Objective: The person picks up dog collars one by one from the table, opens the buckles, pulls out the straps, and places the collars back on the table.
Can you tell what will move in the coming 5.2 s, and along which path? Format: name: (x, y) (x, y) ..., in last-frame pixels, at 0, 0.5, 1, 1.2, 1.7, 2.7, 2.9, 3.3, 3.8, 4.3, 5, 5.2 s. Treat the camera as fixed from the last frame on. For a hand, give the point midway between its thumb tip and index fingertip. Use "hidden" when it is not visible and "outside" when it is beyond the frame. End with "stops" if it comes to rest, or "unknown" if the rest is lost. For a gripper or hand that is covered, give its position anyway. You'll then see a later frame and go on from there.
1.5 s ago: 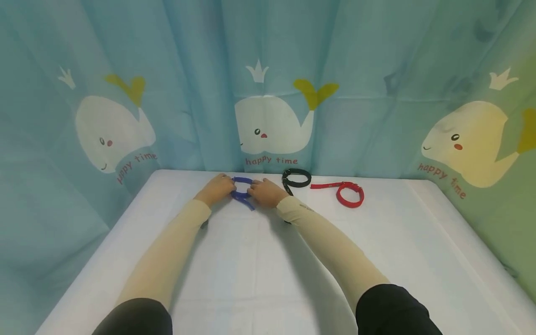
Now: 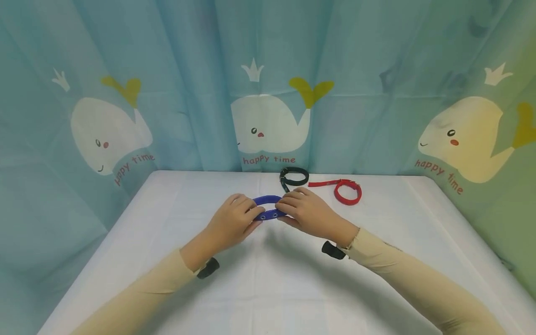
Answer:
blue dog collar: (267, 207) (274, 217) (279, 222) (280, 222) (285, 222) (284, 218) (281, 222) (279, 224) (283, 221) (286, 225) (283, 225) (284, 218)
left hand: (262, 217) (266, 218) (277, 221) (277, 222) (284, 223) (276, 220) (279, 221) (287, 225) (284, 223) (283, 221) (285, 227) (280, 222)
right hand: (277, 215) (294, 215) (280, 222) (285, 221) (288, 223) (289, 218) (283, 222) (288, 225) (293, 221) (295, 223) (291, 226) (298, 222)

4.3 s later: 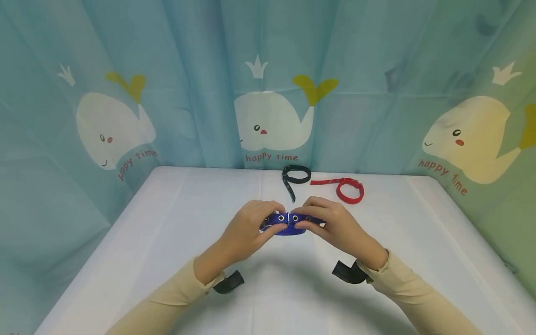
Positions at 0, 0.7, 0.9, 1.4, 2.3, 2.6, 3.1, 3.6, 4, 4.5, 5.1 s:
blue dog collar: (287, 222) (284, 223) (285, 216) (284, 220) (284, 219) (283, 221) (280, 215) (284, 220) (287, 221) (287, 221) (289, 226)
left hand: (285, 219) (287, 225) (282, 220) (283, 226) (290, 220) (289, 220) (274, 215) (281, 222) (279, 224) (285, 224) (290, 226)
right hand: (296, 221) (293, 224) (300, 220) (298, 223) (294, 224) (294, 240) (318, 218) (298, 222) stops

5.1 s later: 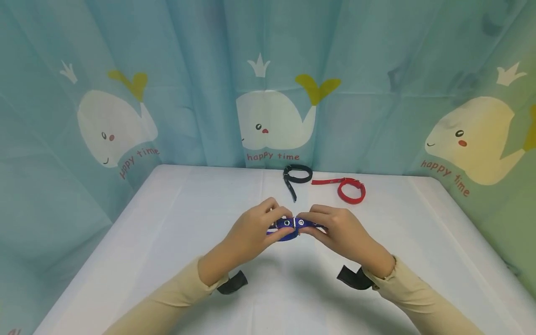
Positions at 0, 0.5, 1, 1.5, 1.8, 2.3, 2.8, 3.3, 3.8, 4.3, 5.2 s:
blue dog collar: (290, 226) (290, 227) (291, 228) (292, 224) (293, 226) (293, 228) (292, 229) (292, 231) (296, 233) (294, 234) (292, 238)

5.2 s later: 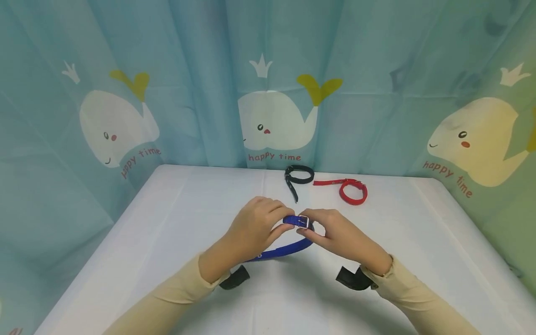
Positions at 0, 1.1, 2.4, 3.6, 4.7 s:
black dog collar: (298, 177) (298, 177) (298, 177) (296, 183) (295, 205)
left hand: (293, 222) (223, 225) (234, 225) (288, 181) (285, 203)
right hand: (298, 227) (346, 234) (338, 223) (304, 187) (312, 203)

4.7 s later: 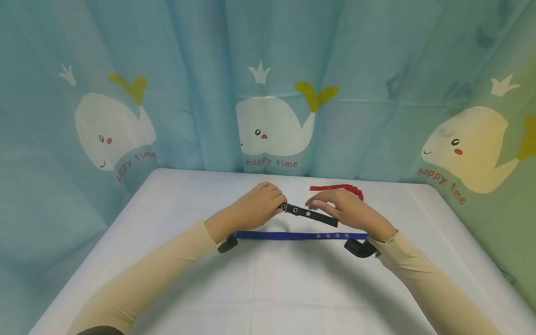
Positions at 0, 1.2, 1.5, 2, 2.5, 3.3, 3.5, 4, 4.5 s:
black dog collar: (293, 210) (292, 224) (292, 226) (289, 226) (288, 225) (287, 230) (284, 223) (280, 217) (285, 215)
left hand: (282, 208) (285, 225) (288, 228) (288, 228) (293, 228) (293, 227) (291, 223) (284, 211) (280, 218)
right hand: (309, 208) (304, 226) (302, 227) (300, 227) (300, 225) (301, 229) (298, 236) (301, 232) (314, 218)

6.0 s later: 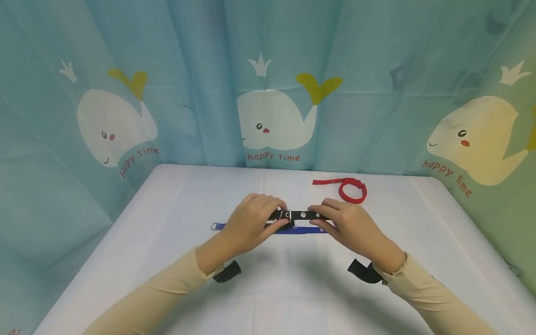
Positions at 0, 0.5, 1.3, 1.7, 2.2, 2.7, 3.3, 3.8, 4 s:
black dog collar: (291, 218) (292, 219) (291, 222) (293, 226) (293, 229) (295, 223) (298, 229) (308, 230) (316, 229)
left hand: (288, 218) (290, 220) (291, 220) (296, 221) (298, 222) (298, 221) (296, 219) (289, 216) (275, 212)

